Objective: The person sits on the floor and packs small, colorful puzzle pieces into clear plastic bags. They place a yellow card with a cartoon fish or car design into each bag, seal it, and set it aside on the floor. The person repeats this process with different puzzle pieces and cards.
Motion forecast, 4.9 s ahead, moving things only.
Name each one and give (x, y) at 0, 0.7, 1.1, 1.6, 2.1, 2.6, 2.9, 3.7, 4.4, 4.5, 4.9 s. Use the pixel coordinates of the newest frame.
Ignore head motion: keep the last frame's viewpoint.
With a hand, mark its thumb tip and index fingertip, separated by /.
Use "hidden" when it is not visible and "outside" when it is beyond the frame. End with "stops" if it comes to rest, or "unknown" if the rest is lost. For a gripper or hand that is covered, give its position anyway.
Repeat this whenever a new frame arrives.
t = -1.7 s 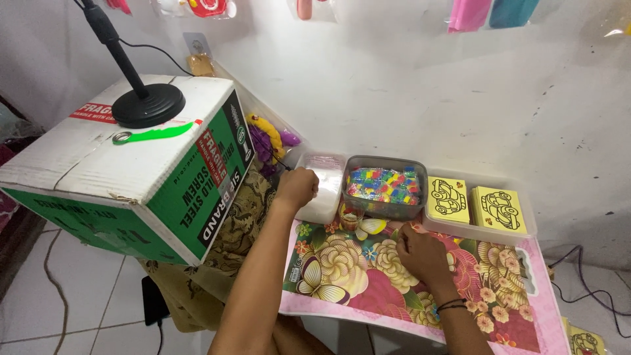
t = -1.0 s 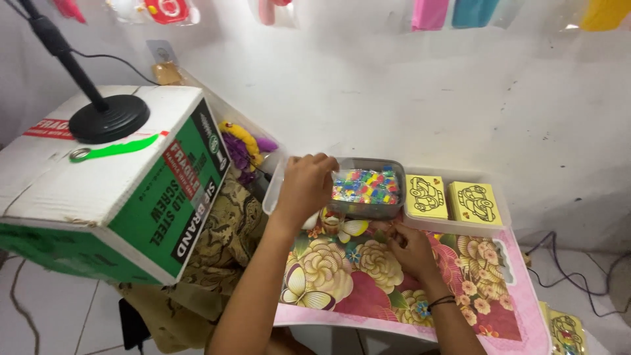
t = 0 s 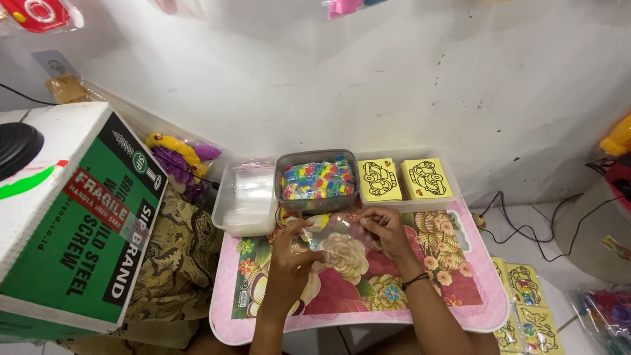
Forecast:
clear plastic bag: (337, 235) (338, 234) (350, 223) (352, 222) (348, 222) (351, 223) (349, 223) (342, 223) (348, 223) stops
left hand: (318, 260)/(325, 259) (324, 256)/(320, 242) (336, 230)/(338, 232) (332, 229)/(332, 237) (329, 228)/(329, 237) (332, 231)/(333, 232) (333, 231)/(336, 233) (307, 221)/(330, 244) (325, 226)/(327, 239) (324, 226)/(327, 237) (332, 233)/(330, 239)
right hand: (363, 221)/(360, 221) (366, 218)/(364, 216) (372, 215)/(371, 217) (380, 212)/(376, 216) (389, 212)/(375, 205) (379, 216)/(366, 208) (372, 218)/(358, 212) (374, 209)/(356, 208) (379, 204)/(365, 212) (380, 203)/(369, 215) (379, 204)/(363, 213)

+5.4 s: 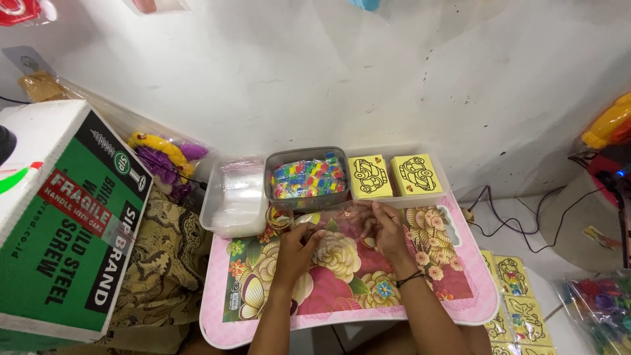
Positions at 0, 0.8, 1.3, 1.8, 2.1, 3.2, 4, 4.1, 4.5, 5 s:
yellow card with cartoon car: (370, 177) (370, 177) (370, 177) (370, 177) (370, 177) (370, 177) (369, 172) (368, 173) (370, 166) (407, 181)
left hand: (326, 232)/(323, 239) (321, 232)/(320, 244) (320, 231)/(322, 239) (327, 235)/(324, 246) (326, 231)/(323, 245) (319, 229)/(320, 244) stops
right hand: (374, 201)/(361, 209) (386, 200)/(369, 197) (389, 199)/(370, 195) (378, 200)/(361, 204) (378, 200)/(361, 204) (392, 198)/(378, 212) (376, 188)/(392, 195) (376, 188)/(393, 194) (383, 180)/(392, 188) (440, 177)/(439, 178)

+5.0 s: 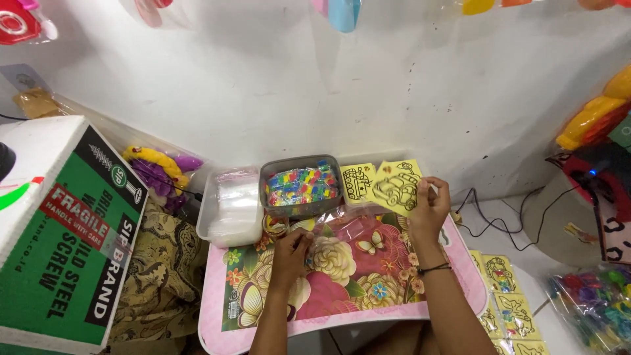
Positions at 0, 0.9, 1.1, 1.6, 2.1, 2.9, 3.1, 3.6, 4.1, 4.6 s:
yellow card with cartoon car: (396, 185) (384, 212) (382, 214) (375, 219) (364, 228) (354, 229) (352, 230) (346, 233) (344, 234) (339, 232)
left hand: (311, 233)/(314, 249) (311, 232)/(312, 250) (312, 232)/(314, 250) (314, 234)/(317, 248) (321, 241)/(323, 249) (320, 238)/(324, 247) (325, 241)/(325, 246) stops
right hand: (426, 181)/(426, 181) (416, 199)/(412, 196) (411, 197)/(405, 194) (402, 201)/(396, 196) (364, 226)/(373, 200) (372, 219)/(368, 198) (378, 216)/(371, 197) (370, 224)/(369, 195) (366, 229)/(371, 226) (366, 228)/(367, 224)

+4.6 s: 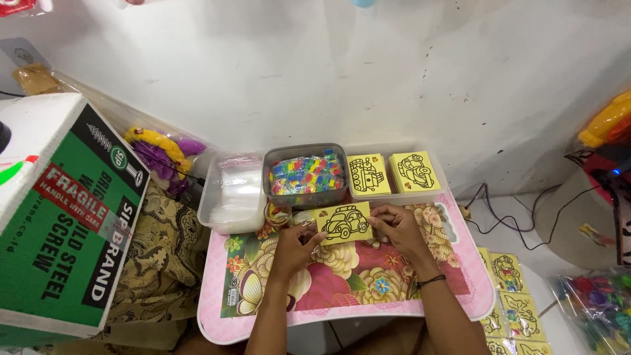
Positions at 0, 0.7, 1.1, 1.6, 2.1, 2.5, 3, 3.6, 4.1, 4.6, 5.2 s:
yellow card with cartoon car: (343, 223) (336, 225) (332, 226) (331, 226) (329, 227) (329, 228) (330, 226) stops
left hand: (324, 234)/(322, 235) (325, 234)/(323, 239) (328, 232)/(313, 245) (327, 234)/(318, 245) (326, 235)/(318, 245) (316, 226)/(315, 247) (316, 225)/(320, 244) (318, 226)/(318, 244) (315, 226)/(318, 237) (315, 228)/(322, 229) (315, 228)/(321, 228)
right hand: (371, 219)/(372, 216) (367, 224)/(364, 222) (367, 230)/(361, 223) (365, 233)/(359, 225) (367, 233)/(360, 225) (365, 233)/(357, 223) (366, 230)/(360, 218) (366, 233)/(361, 226) (368, 231)/(360, 222) stops

